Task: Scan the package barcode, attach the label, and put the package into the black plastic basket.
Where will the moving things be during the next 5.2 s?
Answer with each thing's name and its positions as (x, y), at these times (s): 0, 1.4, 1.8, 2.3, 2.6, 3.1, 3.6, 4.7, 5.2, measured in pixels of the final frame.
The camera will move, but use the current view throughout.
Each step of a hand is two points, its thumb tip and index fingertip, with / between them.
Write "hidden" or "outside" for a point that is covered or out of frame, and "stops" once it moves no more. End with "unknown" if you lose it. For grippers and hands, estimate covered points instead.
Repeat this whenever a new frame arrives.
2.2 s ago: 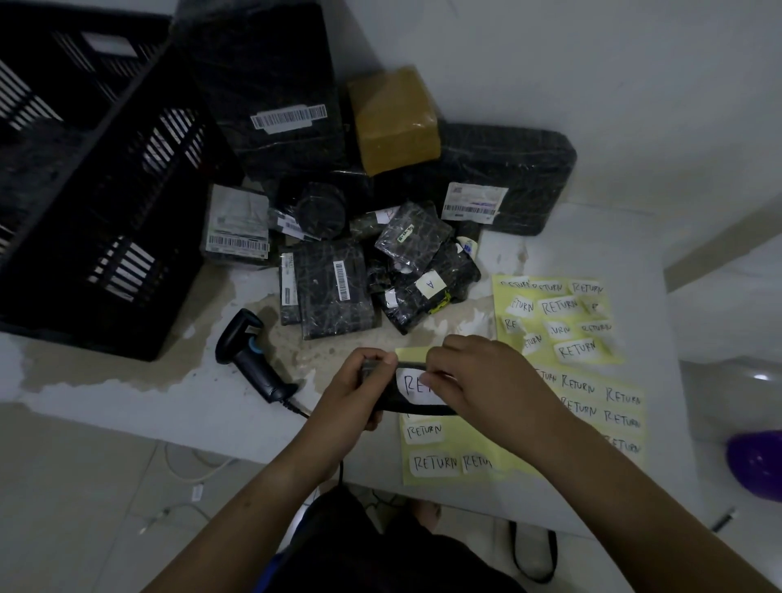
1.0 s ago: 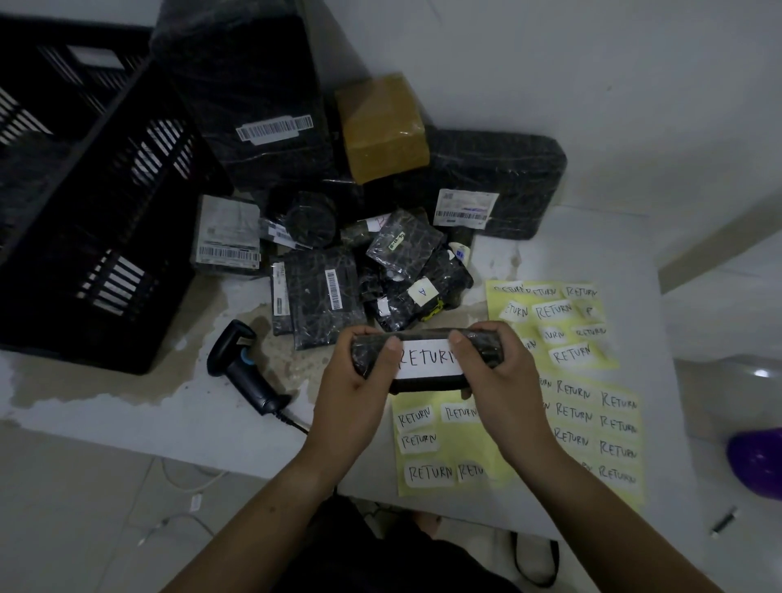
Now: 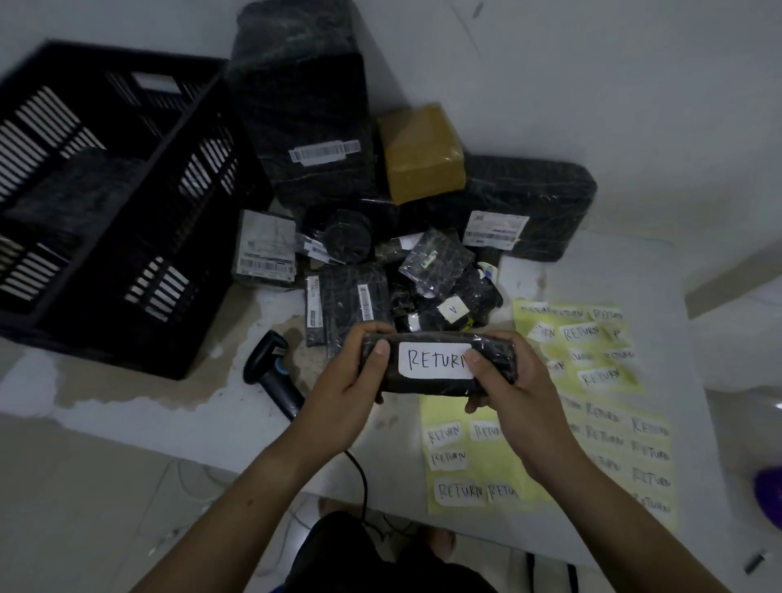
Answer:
narrow black wrapped package: (437, 363) (51, 255) (71, 277) (54, 276) (62, 273) stops
flat rectangular black package with barcode: (357, 301) (357, 301) (357, 301) (357, 301) (357, 301) (357, 301) (354, 307) (209, 286) (199, 301)
black handheld barcode scanner: (274, 373) (274, 373) (274, 373) (274, 373) (274, 373) (274, 373) (274, 373) (273, 384) (330, 363)
left hand: (383, 341)/(399, 336) outside outside outside outside (275, 324)/(280, 316) (341, 295)/(316, 276) (178, 312)/(180, 283) (158, 324)/(170, 321)
right hand: (470, 348)/(471, 343) (43, 231)/(56, 223) (77, 265)/(76, 258) (45, 274)/(46, 259) outside (303, 401)/(318, 365) (327, 418)/(342, 383) (263, 406)/(284, 358) (317, 402)/(324, 351)

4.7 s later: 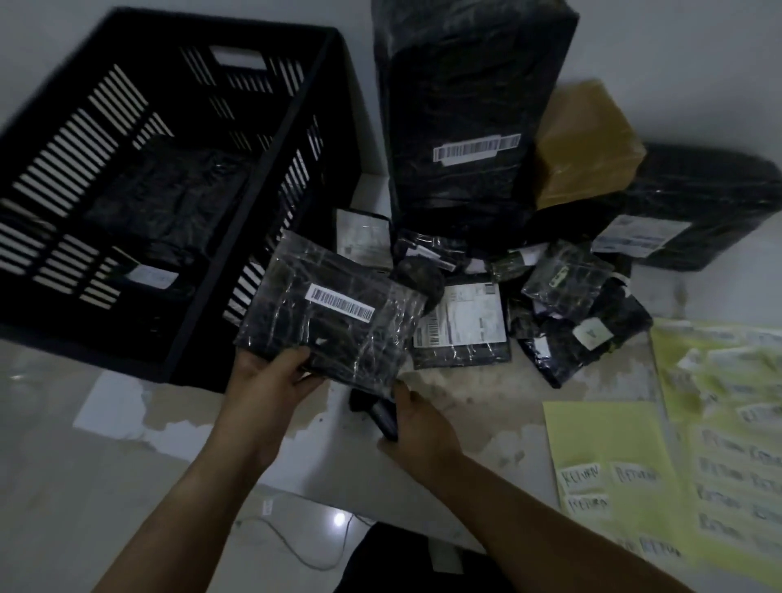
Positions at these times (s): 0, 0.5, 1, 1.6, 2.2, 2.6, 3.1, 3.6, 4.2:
flat rectangular black package with barcode: (332, 314) (322, 332) (444, 372) (525, 349) (514, 307) (500, 300) (499, 299) (384, 296) (382, 344)
black handheld barcode scanner: (381, 413) (471, 410) (647, 505) outside outside outside outside (534, 453) (452, 461)
left hand: (304, 347)/(305, 312) (282, 361)/(297, 358) (429, 431)/(428, 402) (502, 404)/(488, 367) (485, 359)/(476, 331) (475, 348)/(468, 320) (471, 344)/(466, 318) (369, 350)/(360, 323) (354, 388)/(350, 360)
right hand: (376, 441)/(392, 384) (464, 455)/(465, 392) (602, 527)/(602, 519) (749, 555)/(725, 528) (706, 511)/(678, 501) (713, 500)/(671, 471) (662, 480)/(648, 455) (507, 474)/(487, 414) (457, 475)/(444, 417)

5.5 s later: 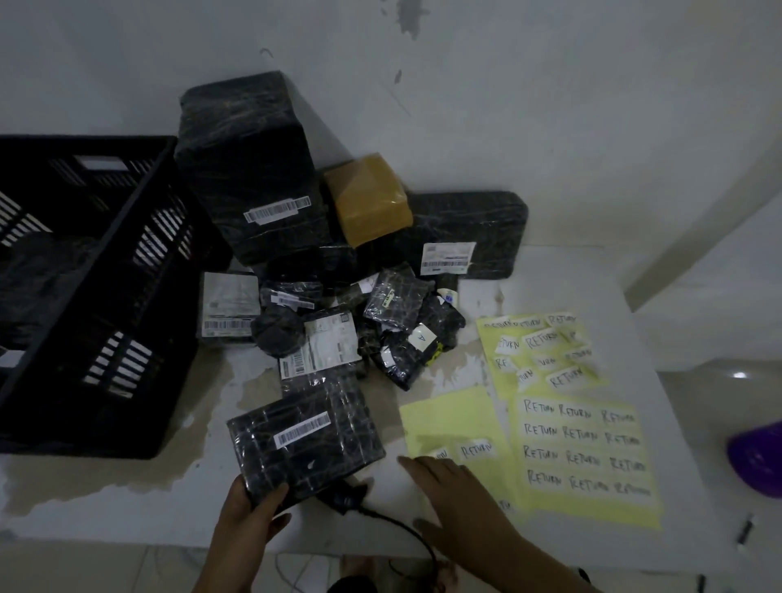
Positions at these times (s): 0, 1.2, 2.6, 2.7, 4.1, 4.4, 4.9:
flat rectangular black package with barcode: (305, 439) (364, 430) (436, 402) (436, 402) (435, 384) (403, 368) (296, 303)
white RETURN label: (475, 450) (481, 454) (447, 434) (446, 435) (447, 415) (407, 396) (264, 318)
left hand: (284, 479)/(274, 457) (356, 479)/(345, 452) (438, 434)/(416, 429) (441, 436)/(419, 432) (427, 415)/(402, 402) (368, 395)/(360, 388) (43, 330)/(69, 324)
right hand: (410, 512)/(398, 448) (497, 447)/(498, 445) (461, 430)/(475, 427) (460, 432)/(478, 430) (465, 397)/(505, 330) (433, 370)/(466, 309) (311, 297)/(324, 259)

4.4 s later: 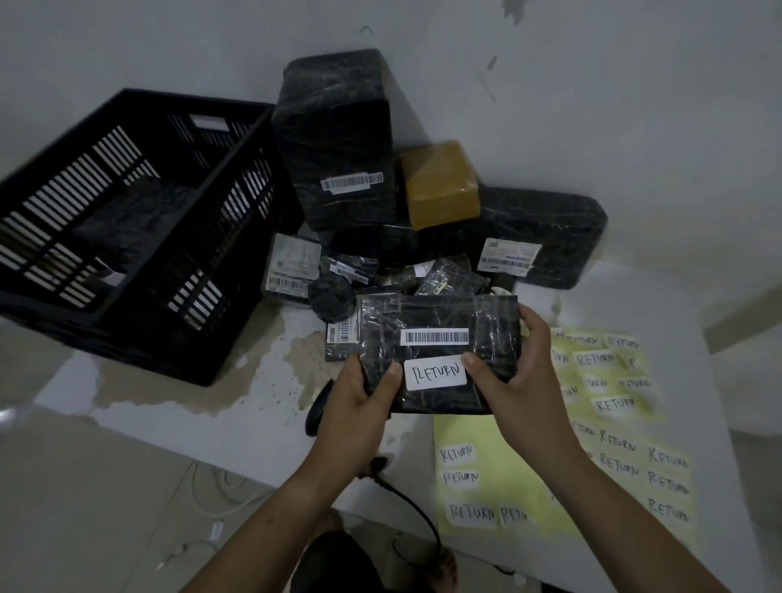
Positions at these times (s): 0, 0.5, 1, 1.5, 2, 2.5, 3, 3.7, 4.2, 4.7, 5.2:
flat rectangular black package with barcode: (437, 351) (341, 266) (183, 202) (139, 279) (146, 299) (146, 297) (115, 306) stops
small square black package: (450, 280) (450, 280) (450, 280) (450, 280) (450, 280) (450, 280) (450, 280) (450, 280) (450, 280) (449, 290) (427, 295)
white RETURN label: (435, 372) (296, 266) (100, 200) (62, 271) (83, 299) hidden hidden hidden hidden hidden hidden
left hand: (398, 362)/(392, 356) (144, 245)/(162, 245) (35, 254)/(32, 265) (12, 271)/outside (10, 271)/outside (10, 269)/outside (84, 245)/(70, 249) (353, 400)/(358, 396) (407, 368)/(413, 350) (433, 287)/(412, 277) (414, 300)/(417, 295)
right hand: (465, 351)/(511, 300) (363, 262)/(381, 229) (175, 177)/(172, 147) (111, 245)/(105, 225) (141, 277)/(144, 274) (124, 290)/(135, 287) (120, 241)/(108, 210) (427, 435)/(435, 390) (460, 411)/(470, 370) (491, 391)/(485, 352) (485, 396)/(484, 352)

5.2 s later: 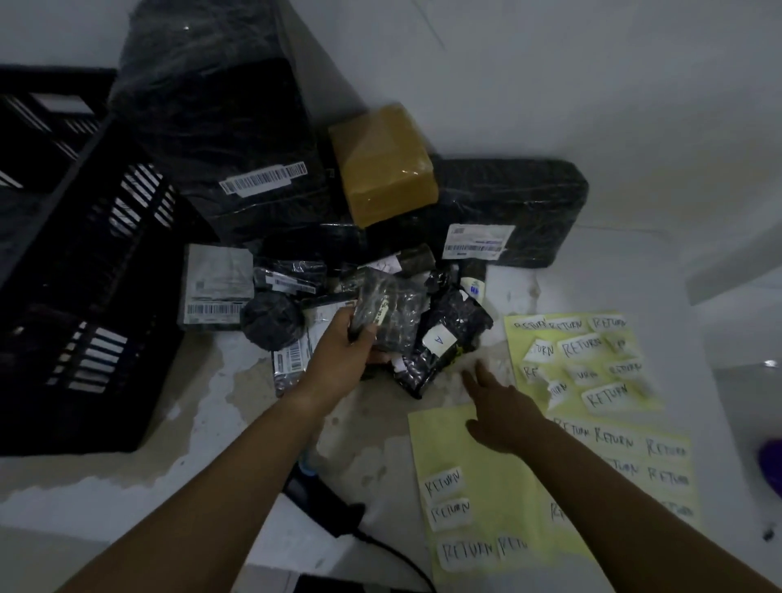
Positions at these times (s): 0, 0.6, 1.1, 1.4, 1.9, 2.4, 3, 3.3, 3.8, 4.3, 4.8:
small square black package: (389, 312) (255, 379) (203, 367) (201, 350) (250, 366) (253, 374) (252, 370) (228, 373) (240, 396) (276, 424) (328, 469)
black handheld barcode scanner: (318, 495) (318, 495) (288, 472) (298, 441) (160, 512) (106, 579) (76, 582) (294, 451) (284, 458) (288, 498) (289, 464)
left hand: (373, 322)/(376, 314) (221, 394)/(220, 385) (178, 383)/(174, 366) (181, 371)/(189, 365) (225, 396)/(232, 388) (229, 400)/(216, 415) (227, 401)/(232, 392) (209, 403)/(213, 391) (217, 422)/(222, 411) (251, 451)/(258, 441) (304, 494)/(309, 479)
right hand: (470, 415)/(462, 361) (341, 466)/(352, 416) (286, 503)/(310, 444) (295, 482)/(298, 444) (156, 535)/(186, 519) outside/(164, 556) outside/(164, 511) (302, 493)/(313, 450) (297, 484)/(312, 429) (305, 525)/(329, 447) (467, 500)/(467, 452)

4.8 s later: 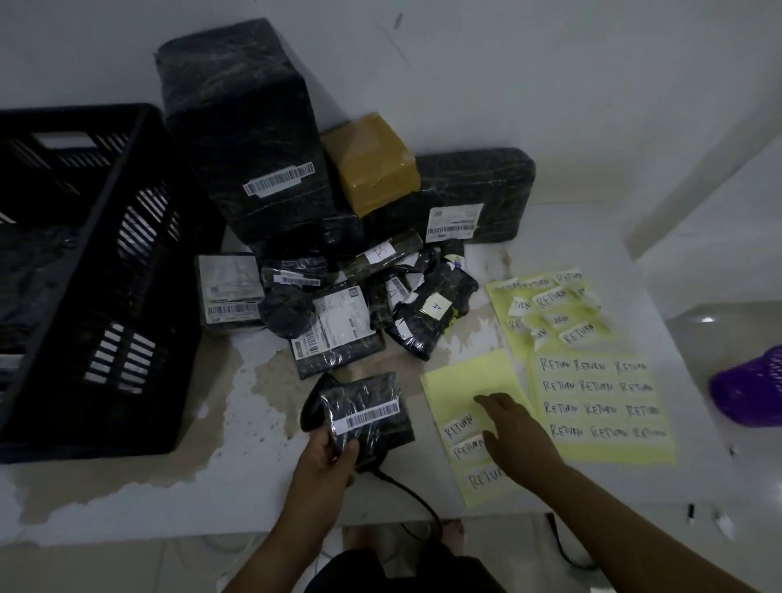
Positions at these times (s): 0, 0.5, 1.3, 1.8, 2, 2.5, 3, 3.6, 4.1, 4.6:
small square black package: (368, 416) (402, 401) (399, 386) (412, 372) (420, 366) (435, 366) (436, 366) (435, 351) (447, 339) (444, 331)
white RETURN label: (459, 428) (463, 428) (481, 393) (483, 366) (463, 386) (448, 394) (451, 390) (449, 375) (454, 364) (453, 357)
left hand: (353, 436)/(355, 422) (392, 427)/(392, 419) (392, 413)/(386, 388) (396, 407)/(403, 382) (399, 390)/(408, 372) (415, 380)/(427, 374) (431, 381)/(430, 370) (426, 368)/(432, 367) (439, 349)/(434, 351) (418, 344)/(436, 346)
right hand: (485, 430)/(477, 392) (485, 426)/(479, 420) (488, 390)/(495, 390) (495, 367)/(505, 376) (475, 379)/(490, 386) (456, 382)/(474, 383) (456, 380)/(478, 380) (458, 367)/(480, 363) (449, 351)/(450, 332) (458, 327)/(449, 323)

